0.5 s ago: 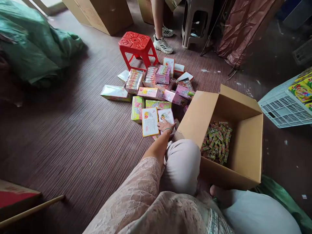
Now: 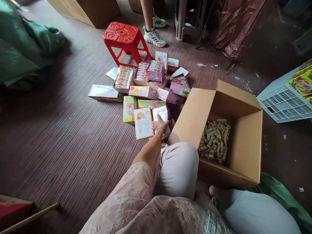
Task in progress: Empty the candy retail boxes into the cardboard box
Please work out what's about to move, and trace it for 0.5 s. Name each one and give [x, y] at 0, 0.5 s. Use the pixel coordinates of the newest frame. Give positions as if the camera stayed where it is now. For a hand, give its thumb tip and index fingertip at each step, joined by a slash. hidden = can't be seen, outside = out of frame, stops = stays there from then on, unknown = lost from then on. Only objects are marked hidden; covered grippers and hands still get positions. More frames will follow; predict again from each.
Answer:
purple and white candy box: [161, 119] [190, 111]
left hand: [169, 121]/[157, 116] [185, 116]/[185, 94]

